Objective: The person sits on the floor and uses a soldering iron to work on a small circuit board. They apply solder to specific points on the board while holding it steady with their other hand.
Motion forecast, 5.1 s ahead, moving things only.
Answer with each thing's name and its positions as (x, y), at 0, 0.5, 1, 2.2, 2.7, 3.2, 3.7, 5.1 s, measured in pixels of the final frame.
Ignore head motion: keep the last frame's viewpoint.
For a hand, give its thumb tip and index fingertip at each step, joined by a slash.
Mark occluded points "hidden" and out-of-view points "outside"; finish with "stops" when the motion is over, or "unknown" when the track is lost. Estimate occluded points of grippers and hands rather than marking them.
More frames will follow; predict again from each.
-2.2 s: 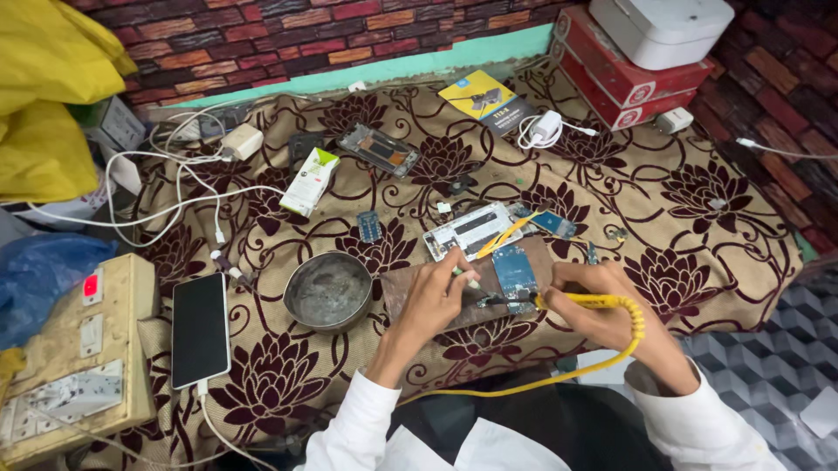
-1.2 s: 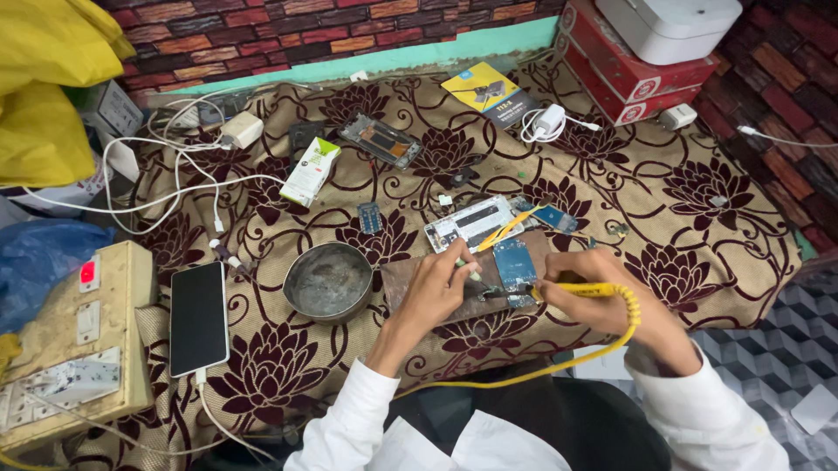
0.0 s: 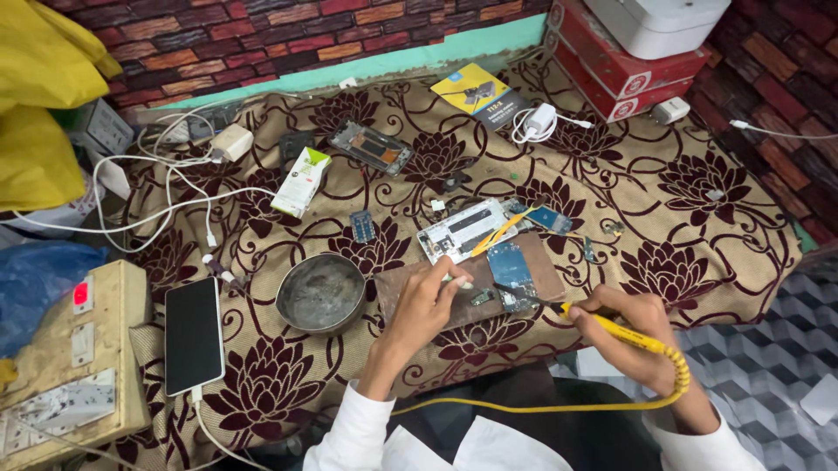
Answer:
yellow soldering iron: (584, 315) (570, 322) (571, 321) (569, 316) (557, 335) (559, 324) stops
thin metal tweezers: (460, 281) (461, 308) (450, 303) (448, 302) (443, 293) (438, 297) (447, 301) (458, 307)
left hand: (461, 279)/(461, 278) (471, 307)/(470, 310) (456, 301)/(458, 299) (454, 300)/(455, 297) (452, 289)/(451, 285) (445, 291)/(444, 291) (454, 298)/(453, 296) (455, 309)/(457, 305)
right hand: (578, 314)/(587, 321) (565, 322)/(576, 328) (566, 320)/(572, 324) (565, 315)/(572, 321) (550, 334)/(561, 335) (555, 327)/(562, 331) (566, 317)/(574, 323) (562, 315)/(573, 325)

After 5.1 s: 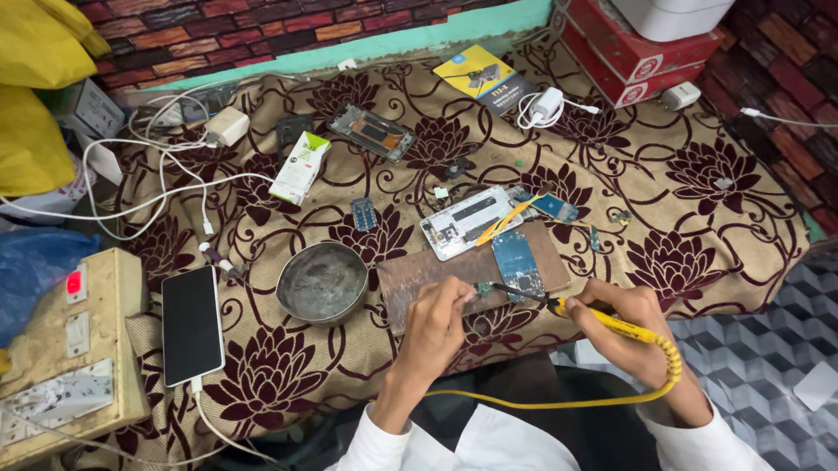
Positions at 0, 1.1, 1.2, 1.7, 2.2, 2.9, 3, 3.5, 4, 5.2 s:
yellow soldering iron: (572, 310) (559, 285) (563, 278) (561, 278) (559, 285) (586, 282) (604, 291) (605, 313) (601, 305) (567, 342)
right hand: (572, 305)/(583, 316) (558, 288)/(578, 292) (559, 271)/(576, 281) (557, 275)/(569, 287) (549, 291)/(565, 288) (588, 276)/(591, 289) (604, 281)/(612, 293) (604, 306)/(613, 317) (606, 293)/(609, 313) (564, 346)/(568, 344)

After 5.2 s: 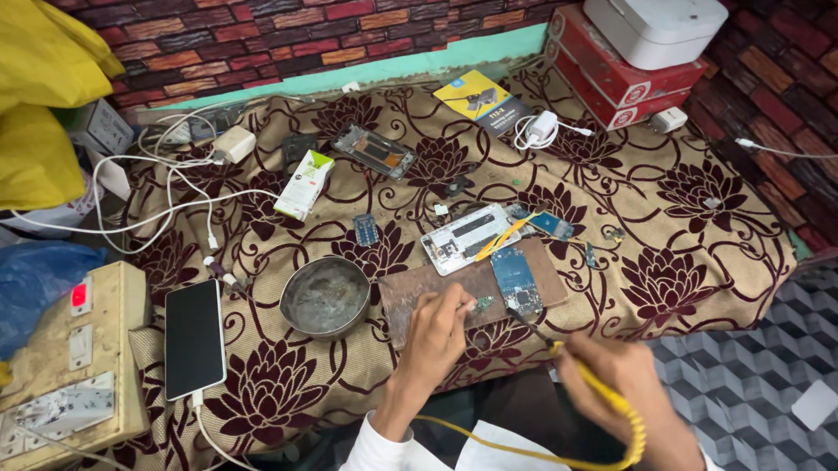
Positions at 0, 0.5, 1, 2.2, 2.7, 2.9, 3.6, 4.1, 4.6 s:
yellow soldering iron: (567, 356) (544, 374) (539, 381) (548, 348) (553, 319) stops
right hand: (563, 359)/(567, 357) (541, 383)/(551, 380) (535, 392)/(541, 388) (544, 349)/(549, 353) (546, 324)/(558, 331) (549, 320)/(561, 327) (543, 322)/(558, 325) (551, 310)/(562, 319) (550, 313)/(560, 316)

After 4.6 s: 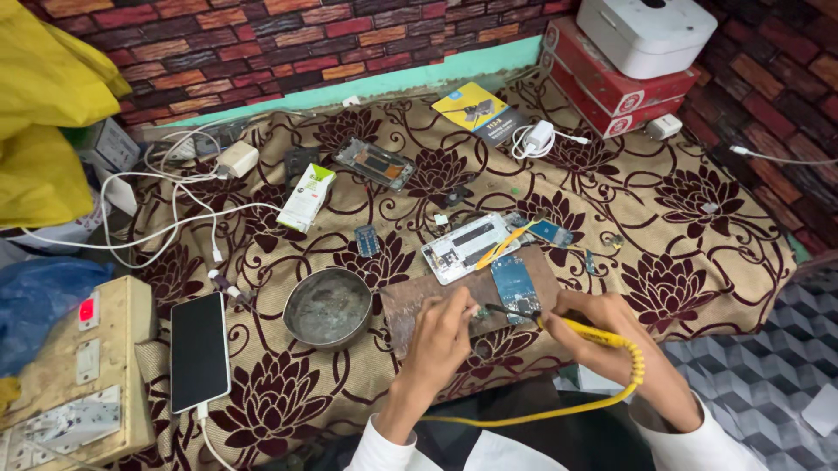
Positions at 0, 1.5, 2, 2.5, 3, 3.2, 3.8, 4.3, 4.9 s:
yellow soldering iron: (553, 324) (573, 340) (565, 354) (568, 346) (556, 309) (556, 309) (572, 307) (568, 313) (562, 310)
right hand: (549, 323)/(560, 325) (574, 339)/(574, 336) (564, 359)/(566, 352) (565, 341)/(573, 355) (556, 308)/(562, 311) (552, 311)/(566, 318) (574, 301)/(574, 308) (570, 309)/(574, 315) (564, 308)/(565, 311)

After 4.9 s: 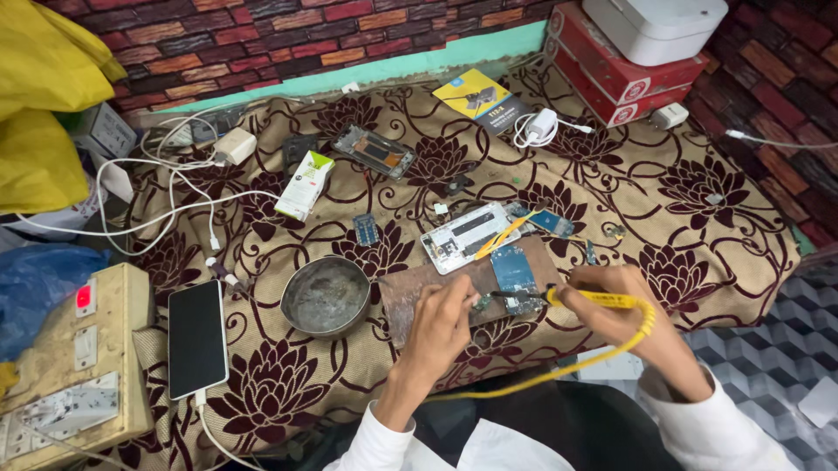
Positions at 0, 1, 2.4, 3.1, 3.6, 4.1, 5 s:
yellow soldering iron: (563, 297) (555, 282) (558, 307) (554, 298) (559, 291) (552, 297) (550, 293)
right hand: (565, 295)/(567, 298) (550, 280)/(553, 275) (556, 307)/(567, 315) (550, 301)/(560, 304) (557, 285)/(562, 294) (546, 299)/(558, 305) (547, 292)/(560, 297)

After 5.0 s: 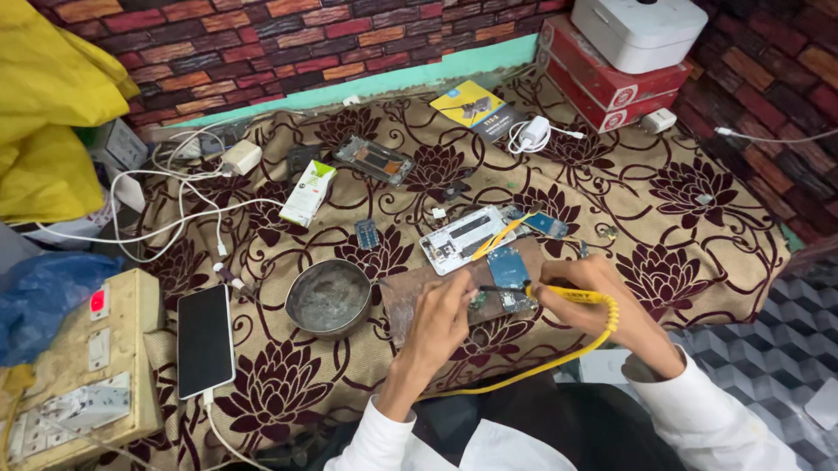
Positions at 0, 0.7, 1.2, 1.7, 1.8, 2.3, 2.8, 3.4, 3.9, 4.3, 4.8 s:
yellow soldering iron: (541, 292) (580, 316) (604, 331) (604, 329) (603, 329) (597, 326) (597, 326) (600, 321) (584, 331) (578, 299) (571, 216)
right hand: (537, 291)/(551, 296) (575, 313)/(586, 319) (602, 334)/(603, 324) (598, 330)/(604, 324) (599, 330)/(605, 326) (595, 328)/(598, 322) (592, 327)/(597, 324) (597, 320)/(599, 319) (575, 332)/(584, 330) (575, 296)/(572, 290) (567, 209)/(571, 213)

